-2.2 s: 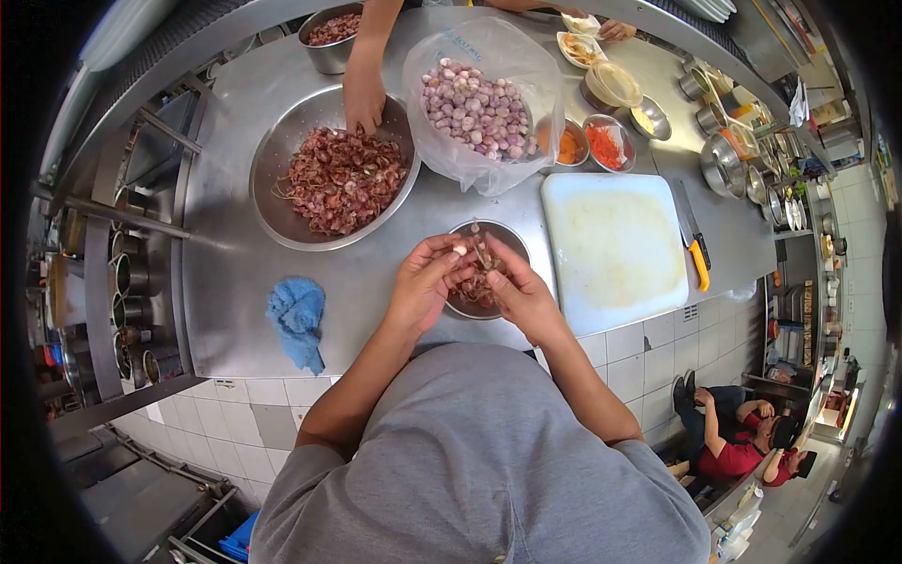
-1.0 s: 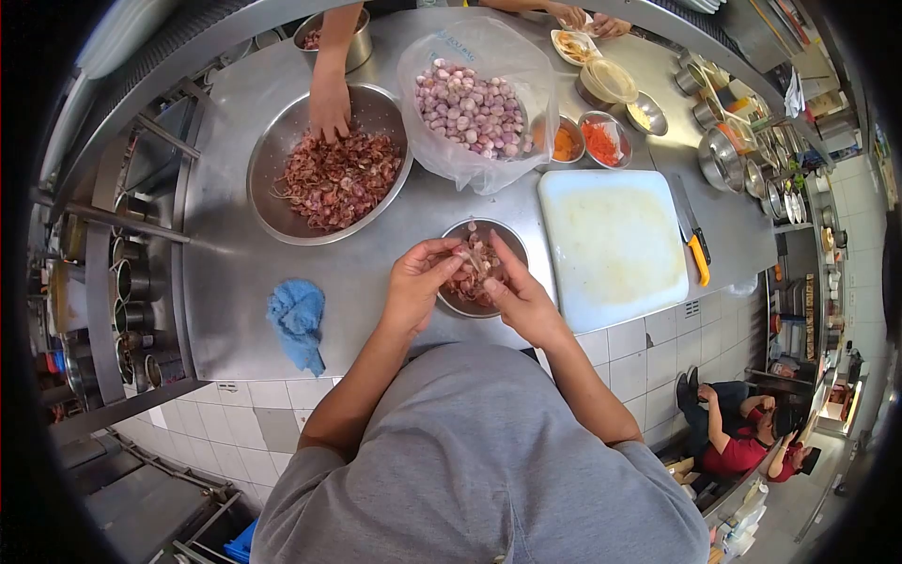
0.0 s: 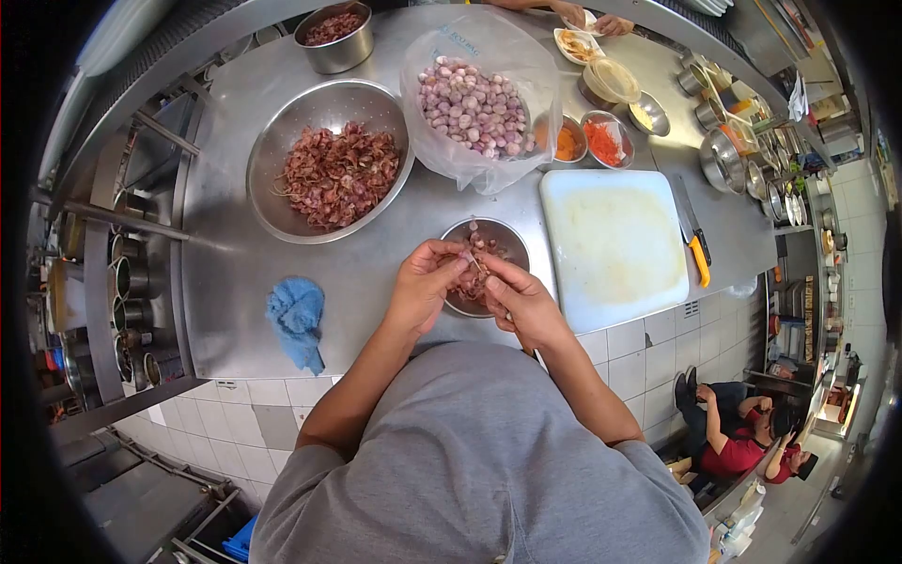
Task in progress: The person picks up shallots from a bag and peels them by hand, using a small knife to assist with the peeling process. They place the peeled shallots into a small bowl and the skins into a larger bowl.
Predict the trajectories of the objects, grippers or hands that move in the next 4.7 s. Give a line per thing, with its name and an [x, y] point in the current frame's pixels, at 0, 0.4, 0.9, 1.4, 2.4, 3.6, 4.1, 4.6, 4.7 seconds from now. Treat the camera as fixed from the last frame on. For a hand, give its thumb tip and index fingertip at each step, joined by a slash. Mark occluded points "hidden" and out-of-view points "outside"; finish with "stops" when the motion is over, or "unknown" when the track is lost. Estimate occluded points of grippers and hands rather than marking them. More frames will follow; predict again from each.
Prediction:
right hand: [491, 280]/[478, 256] [496, 275]/[488, 249] [483, 289]/[477, 254] [495, 276]/[488, 249] [488, 284]/[483, 254] [495, 272]/[494, 244] [487, 287]/[479, 258] [492, 278]/[484, 256] [493, 275]/[485, 254]

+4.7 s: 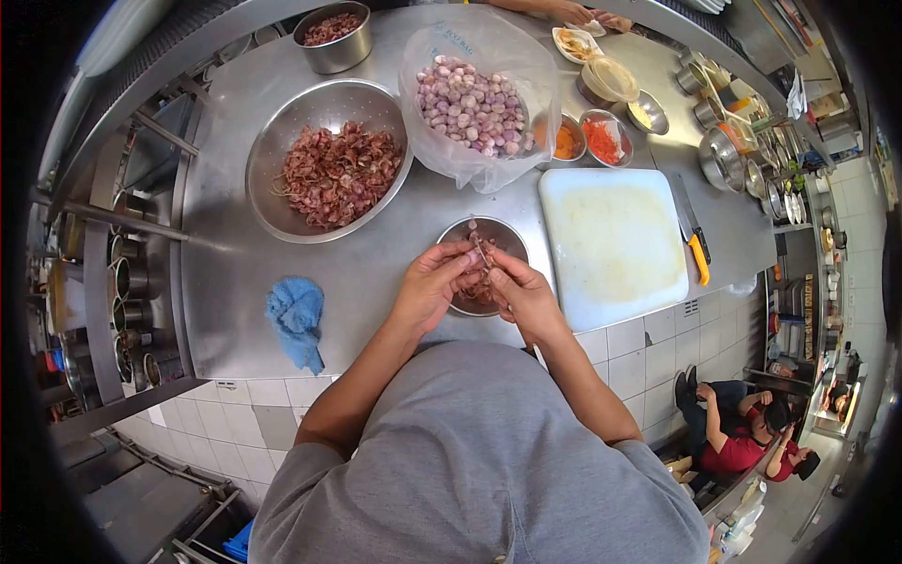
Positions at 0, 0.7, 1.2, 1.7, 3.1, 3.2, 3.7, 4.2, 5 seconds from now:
small paring knife with wooden handle: [492, 272] [514, 268] [558, 293] [600, 316] [531, 275] [529, 276] [526, 272] [529, 278] [531, 279]
small pale purple shallot: [474, 255] [457, 247] hidden hidden [518, 255] [516, 258] [501, 257] [504, 263] [494, 265]
left hand: [465, 259]/[471, 248] [455, 254]/[458, 240] [509, 263]/[507, 238] [492, 254]/[492, 238] [512, 264]/[517, 248] [508, 267]/[512, 251] [497, 264]/[505, 250] [500, 270]/[508, 252] [490, 271]/[495, 254]
right hand: [492, 273]/[484, 252] [512, 263]/[505, 242] [529, 298]/[519, 275] [596, 324]/[589, 293] [540, 295]/[530, 251] [539, 298]/[526, 258] [537, 285]/[521, 253] [533, 285]/[517, 258] [529, 278]/[514, 248]

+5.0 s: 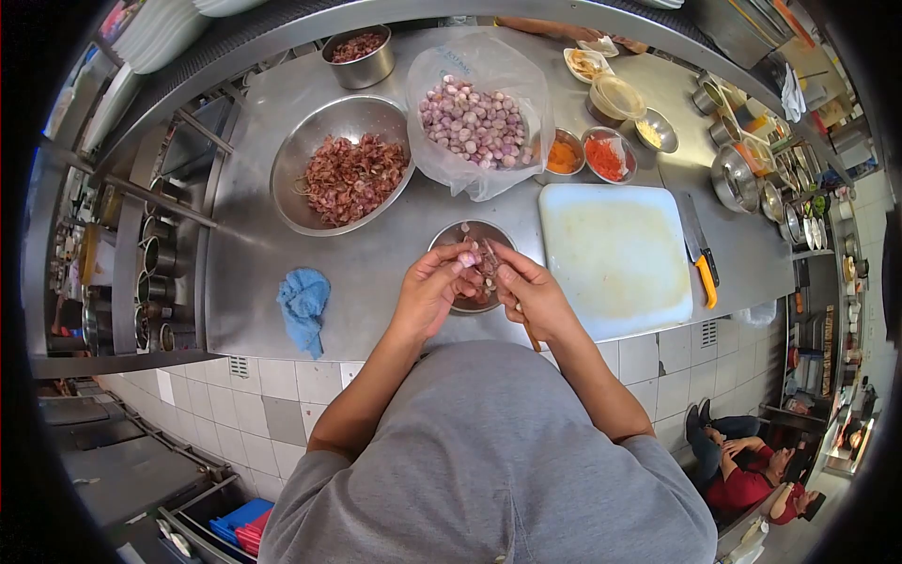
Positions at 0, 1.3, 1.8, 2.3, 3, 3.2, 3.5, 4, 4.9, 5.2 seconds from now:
large steel bowl of shallots and skins: [342, 165] [342, 165] [342, 165] [342, 165] [348, 175] [347, 176] [347, 174] [342, 172] [351, 177] [358, 177]
left hand: [462, 264]/[469, 250] [456, 215]/[450, 208] [473, 293]/[504, 267] [365, 209]/[359, 203] [347, 184]/[352, 167] [341, 179]/[336, 156] [374, 211]/[381, 155] [376, 199]/[377, 152] [352, 180]/[362, 171] [350, 179]/[359, 168]
right hand: [499, 274]/[490, 248] [488, 283]/[495, 248] [496, 281]/[518, 238] [480, 278]/[488, 275] [487, 290]/[495, 257] [483, 289]/[491, 252] [471, 295]/[469, 261] [496, 310]/[501, 274] [494, 301]/[497, 262] [489, 292]/[498, 265]

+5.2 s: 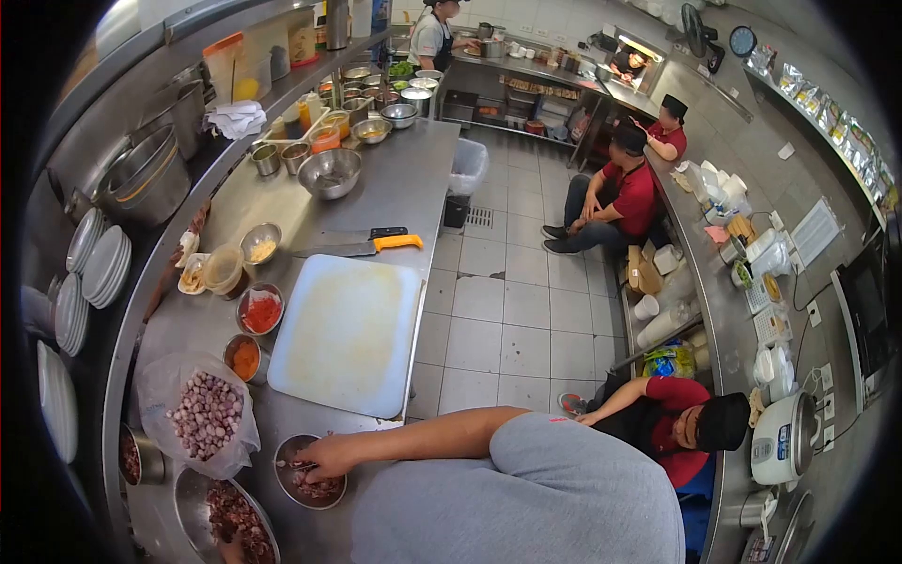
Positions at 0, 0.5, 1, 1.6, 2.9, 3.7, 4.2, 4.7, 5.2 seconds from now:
small paring knife with wooden handle: [300, 464] hidden hidden hidden [289, 481] [295, 484] [296, 485] [293, 484] [295, 477]
left hand: [221, 530]/[217, 519] [227, 526]/[220, 516] [235, 522]/[222, 509] [242, 525]/[232, 513] [226, 550]/[212, 542] [236, 539]/[218, 532] [253, 515]/[244, 509] [229, 541]/[217, 533] [267, 548]/[264, 542]
right hand: [314, 480]/[299, 462] [303, 476]/[295, 462] [304, 484]/[300, 474] [308, 486]/[301, 473] [295, 483]/[303, 486] [303, 487]/[303, 487] [304, 489]/[302, 487] [301, 488]/[307, 489] [306, 483]/[314, 483]

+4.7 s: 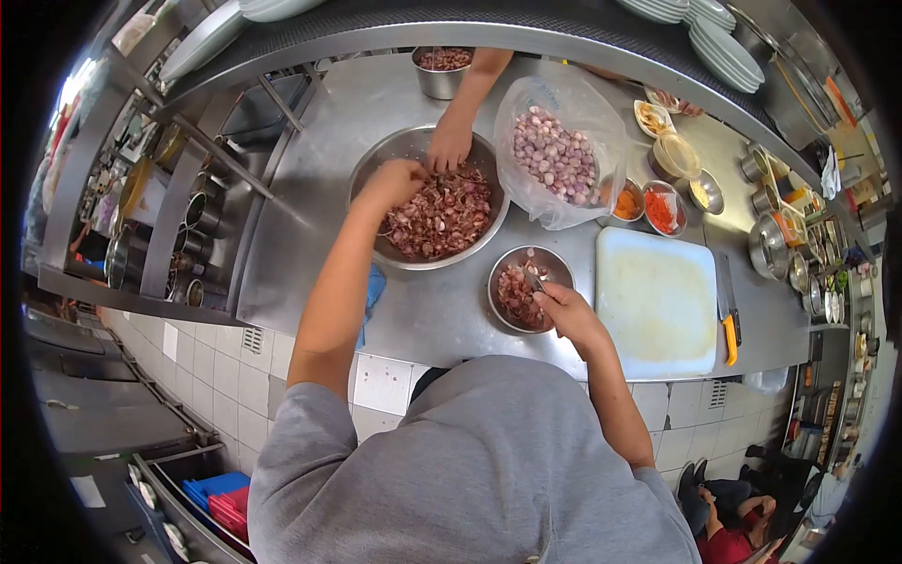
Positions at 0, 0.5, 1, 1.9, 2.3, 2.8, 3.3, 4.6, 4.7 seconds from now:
left hand: [419, 188]/[423, 173] [424, 236]/[427, 231] [447, 199]/[442, 182] [429, 228]/[430, 208] [437, 254]/[441, 226] [409, 216]/[421, 196] [417, 201]/[426, 187] [526, 261]/[529, 248] [527, 268]/[529, 254]
right hand: [538, 297]/[532, 300] [544, 302]/[542, 310] [552, 308]/[548, 314] [545, 298]/[540, 303] [538, 300]/[537, 306] [544, 300]/[540, 304] [540, 301]/[536, 302] [546, 288]/[543, 251] [550, 294]/[548, 257]

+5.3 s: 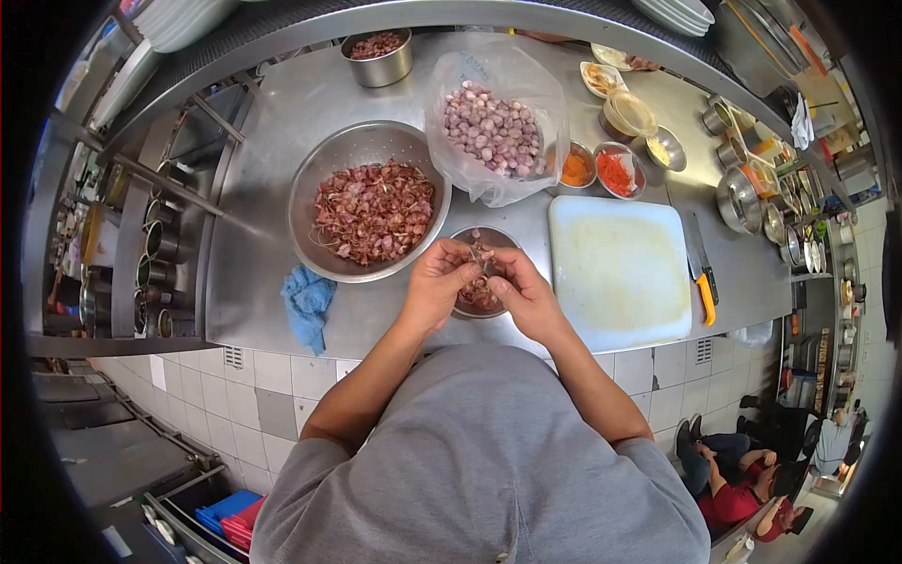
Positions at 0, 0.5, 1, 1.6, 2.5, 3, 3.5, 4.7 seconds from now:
small paring knife with wooden handle: [489, 268] [500, 270] [491, 263] [484, 264] [488, 266] [487, 264] [489, 259] [505, 282]
left hand: [476, 267]/[468, 254] [486, 268]/[483, 252] [465, 251]/[472, 238] [459, 246]/[463, 253] [474, 260]/[477, 240] [473, 258]/[477, 242] [482, 261]/[484, 240] [476, 263]/[484, 252]
right hand: [490, 282]/[485, 256] [500, 266]/[493, 255] [496, 271]/[489, 249] [491, 281]/[486, 247] [492, 282]/[490, 245] [492, 285]/[490, 248] [491, 276]/[490, 251] [503, 272]/[493, 262]

